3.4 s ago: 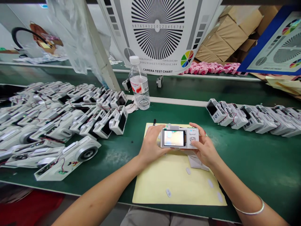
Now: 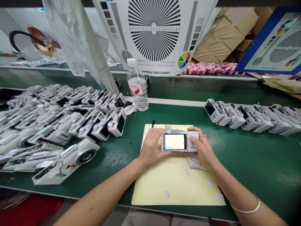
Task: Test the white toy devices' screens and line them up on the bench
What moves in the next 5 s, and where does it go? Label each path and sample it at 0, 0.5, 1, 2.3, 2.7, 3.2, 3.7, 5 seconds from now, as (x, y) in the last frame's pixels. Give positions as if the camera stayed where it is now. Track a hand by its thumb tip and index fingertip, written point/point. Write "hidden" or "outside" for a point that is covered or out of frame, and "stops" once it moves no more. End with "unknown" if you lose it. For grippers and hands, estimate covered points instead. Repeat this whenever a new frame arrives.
white toy camera with flip screen: (180, 141) (180, 141) (180, 141) (180, 141) (181, 142) (179, 151) (176, 155) (193, 156)
left hand: (176, 151)/(169, 132) (176, 150)/(168, 132) (175, 149)/(167, 131) (175, 150)/(167, 131) (174, 155)/(171, 129) (167, 162)/(174, 139) (145, 116)/(163, 119) (156, 152)/(162, 152)
right hand: (189, 135)/(188, 130) (189, 135)/(188, 130) (192, 135)/(189, 127) (191, 135)/(188, 127) (192, 136)/(188, 129) (184, 141)/(180, 135) (193, 145)/(186, 137) (210, 165)/(198, 154)

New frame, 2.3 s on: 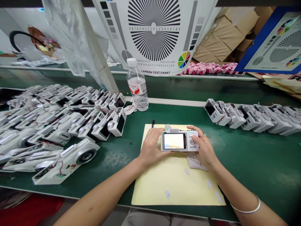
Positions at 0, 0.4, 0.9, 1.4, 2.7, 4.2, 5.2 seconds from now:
white toy camera with flip screen: (180, 141) (180, 142) (179, 151) (175, 155) (193, 156) (159, 162) (167, 169)
small green and pink film piece: (167, 128) (167, 128) (167, 128) (167, 128) (167, 128) (167, 128) (174, 130)
left hand: (175, 150)/(167, 131) (174, 155)/(171, 129) (167, 162)/(174, 139) (145, 116)/(162, 119) (156, 152)/(162, 152) (145, 173)/(156, 148) (155, 154)/(158, 140)
right hand: (191, 135)/(188, 127) (192, 135)/(188, 129) (184, 141)/(180, 135) (193, 145)/(185, 137) (210, 165)/(198, 154) (215, 139)/(210, 139) (173, 132)/(170, 127)

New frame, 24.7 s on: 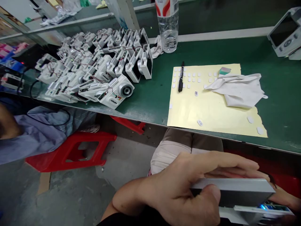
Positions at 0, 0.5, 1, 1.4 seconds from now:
white toy camera with flip screen: (240, 202) hidden (239, 201) (224, 196)

